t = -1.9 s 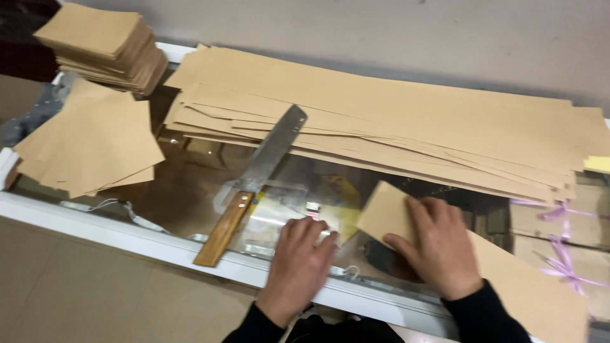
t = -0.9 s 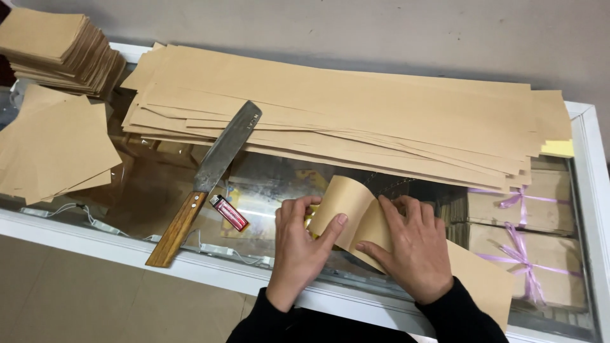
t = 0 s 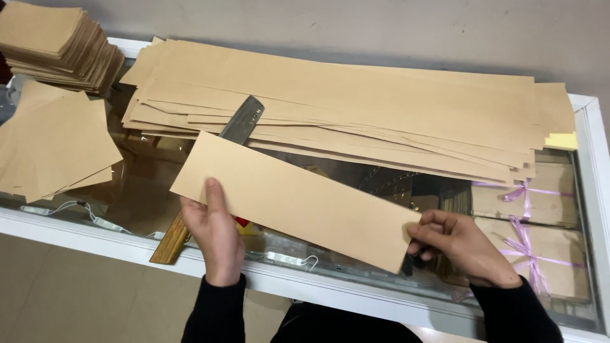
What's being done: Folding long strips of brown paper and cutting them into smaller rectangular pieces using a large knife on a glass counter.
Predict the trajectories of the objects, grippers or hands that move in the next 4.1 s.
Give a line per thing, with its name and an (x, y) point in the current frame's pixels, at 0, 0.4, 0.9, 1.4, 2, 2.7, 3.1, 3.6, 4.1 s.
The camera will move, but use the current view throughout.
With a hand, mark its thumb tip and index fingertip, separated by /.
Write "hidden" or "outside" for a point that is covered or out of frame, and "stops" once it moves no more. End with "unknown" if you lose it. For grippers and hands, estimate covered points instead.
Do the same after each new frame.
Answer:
brown paper strip: (295, 202) (350, 223) (354, 228) (362, 228) (360, 230) (359, 229) (359, 229) (375, 228) (374, 224)
left hand: (211, 181)/(204, 172) (357, 248)/(365, 209) (403, 280)/(389, 224) (328, 242)/(324, 203) (321, 240)/(321, 205) (320, 238)/(321, 207) (320, 238)/(322, 209) (342, 236)/(338, 202) (343, 241)/(337, 204)
right hand: (409, 228)/(407, 236) (406, 222)/(406, 232) (403, 222)/(400, 233) (403, 228)/(404, 237) (405, 229)/(408, 237) (407, 229)/(404, 233) (406, 229)/(404, 234) (420, 223)/(428, 237) (347, 232)/(344, 212)

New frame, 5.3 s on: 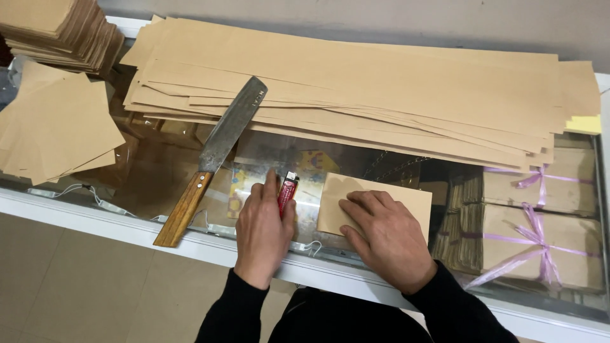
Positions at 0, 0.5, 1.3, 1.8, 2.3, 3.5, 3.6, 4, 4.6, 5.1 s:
brown paper strip: (375, 210) (374, 209) (375, 210) (376, 211) (373, 209) (364, 218) (363, 221) (380, 206) (417, 198) (429, 197)
red lighter: (287, 193) (317, 191) (323, 166) (314, 209) (299, 219) (281, 218) (279, 218) (286, 220) stops
large knife with wooden handle: (212, 161) (212, 161) (212, 161) (212, 161) (212, 161) (212, 161) (212, 161) (212, 161) (224, 169) (282, 198)
left hand: (289, 203)/(269, 170) (322, 199)/(323, 189) (325, 176)/(327, 168) (314, 221)/(319, 210) (302, 230)/(299, 224) (325, 216)/(328, 212) (324, 218)/(327, 216) (228, 179)/(207, 162) (233, 194)/(206, 172) (276, 224)/(258, 199)
right hand: (341, 228)/(343, 202) (340, 229)/(341, 203) (340, 230)/(341, 203) (343, 230)/(340, 206) (361, 224)/(363, 190) (384, 226)/(394, 166) (379, 236)/(369, 205) (386, 219)/(385, 227) (425, 206)/(417, 211) (437, 204)/(430, 210)

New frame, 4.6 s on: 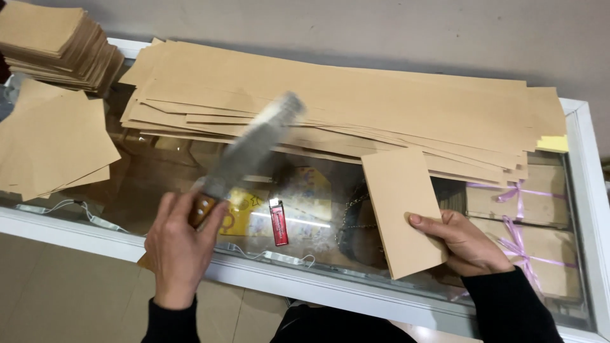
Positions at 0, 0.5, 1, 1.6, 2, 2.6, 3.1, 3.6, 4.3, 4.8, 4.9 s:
brown paper strip: (404, 212) (416, 211) (421, 210) (392, 218) (384, 226) (406, 224) (400, 231) (382, 237) (382, 239) (403, 237) (398, 237)
large knife with wooden handle: (219, 184) (276, 213) (274, 212) (315, 208) (325, 205) (301, 213) (299, 213) (325, 215) (323, 215) (292, 216) (300, 215)
left hand: (227, 209)/(201, 187) (269, 238)/(252, 213) (268, 236)/(250, 213) (311, 234)/(295, 205) (320, 227)/(305, 200) (293, 236)/(281, 208) (292, 239)/(279, 206) (321, 235)/(306, 204) (317, 236)/(305, 204) (282, 241)/(269, 208) (293, 239)/(278, 209)
right hand: (412, 219)/(404, 225) (423, 218)/(417, 223) (427, 217)/(422, 221) (400, 230)/(393, 234) (390, 236)/(390, 247) (412, 232)/(410, 244) (405, 239)/(407, 254) (388, 246)/(385, 254) (389, 248)/(386, 255) (407, 244)/(419, 260) (401, 244)/(422, 263)

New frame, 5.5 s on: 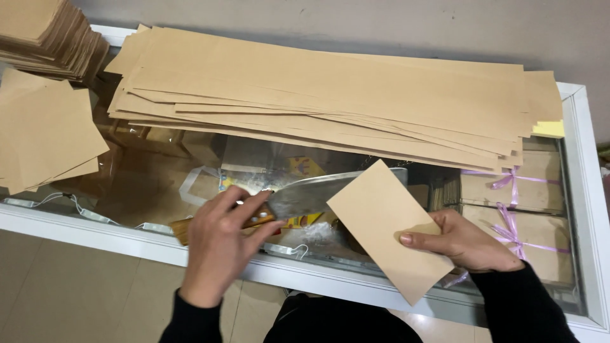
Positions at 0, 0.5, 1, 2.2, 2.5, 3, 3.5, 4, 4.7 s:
brown paper strip: (393, 232) (373, 241) (391, 241) (341, 189) (299, 177) (78, 143) (61, 140) stops
large knife with wooden handle: (289, 200) (315, 205) (285, 206) (189, 170) (182, 174) stops
brown paper strip: hidden hidden hidden hidden hidden hidden hidden (336, 104) (341, 125)
left hand: (281, 226)/(268, 194) (307, 228)/(297, 195) (278, 231)/(265, 197) (195, 191)/(172, 180) (244, 213)/(231, 179) (46, 177)/(37, 167) (125, 182)/(106, 164) (214, 205)/(205, 184) (282, 156)/(278, 143)
right hand: (398, 239)/(411, 255) (382, 248)/(380, 254) (398, 248)/(406, 260) (348, 192)/(336, 193) (297, 190)/(293, 178) (268, 195)/(259, 192) (326, 140)/(330, 131) (336, 103)/(346, 105) (352, 136)/(354, 131)

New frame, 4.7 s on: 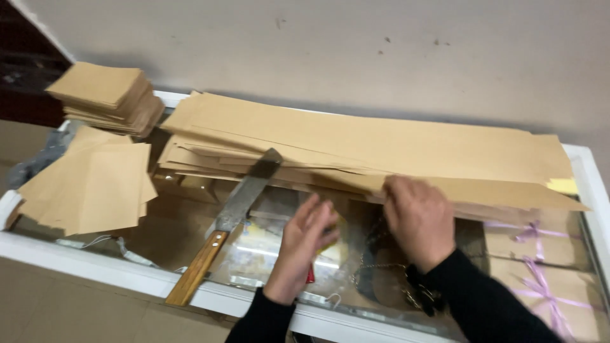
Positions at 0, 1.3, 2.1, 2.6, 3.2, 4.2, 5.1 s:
brown paper strip: (376, 181) (363, 231) (378, 239) (373, 249) (381, 254) stops
left hand: (325, 208)/(315, 195) (317, 218)/(324, 214) (356, 264)/(372, 227) (359, 270)/(378, 225) (421, 289)/(397, 236) (424, 287)/(404, 238) (426, 289)/(404, 241)
right hand: (387, 191)/(389, 187) (492, 256)/(524, 246) (461, 265)/(479, 242) (480, 277)/(482, 279) (471, 282)/(474, 286) (472, 283)/(475, 298) (473, 284)/(479, 300)

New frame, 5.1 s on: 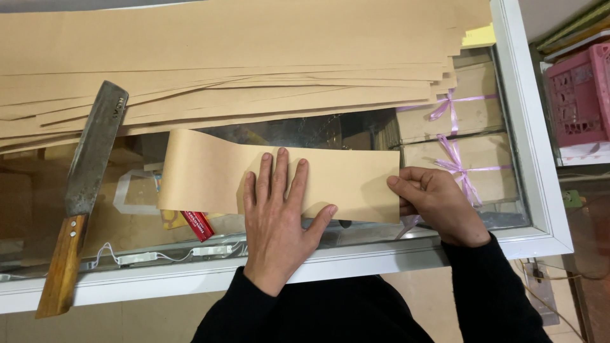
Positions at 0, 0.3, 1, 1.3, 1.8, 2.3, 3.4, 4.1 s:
brown paper strip: (281, 181) (281, 180) (280, 182) (280, 182) (279, 183) (340, 174) (346, 180) (351, 177)
left hand: (334, 206)/(304, 159) (333, 206)/(304, 159) (335, 206)/(300, 163) (335, 207)/(300, 163) (336, 208)/(300, 164) (309, 199)/(285, 160) (261, 216)/(254, 171) (201, 200)/(178, 167)
right hand: (388, 180)/(395, 194) (388, 180)/(391, 192) (389, 178)/(390, 190) (389, 179)/(390, 191) (389, 178)/(391, 193) (444, 167)/(449, 187) (357, 183)/(355, 156) (257, 197)/(251, 174)

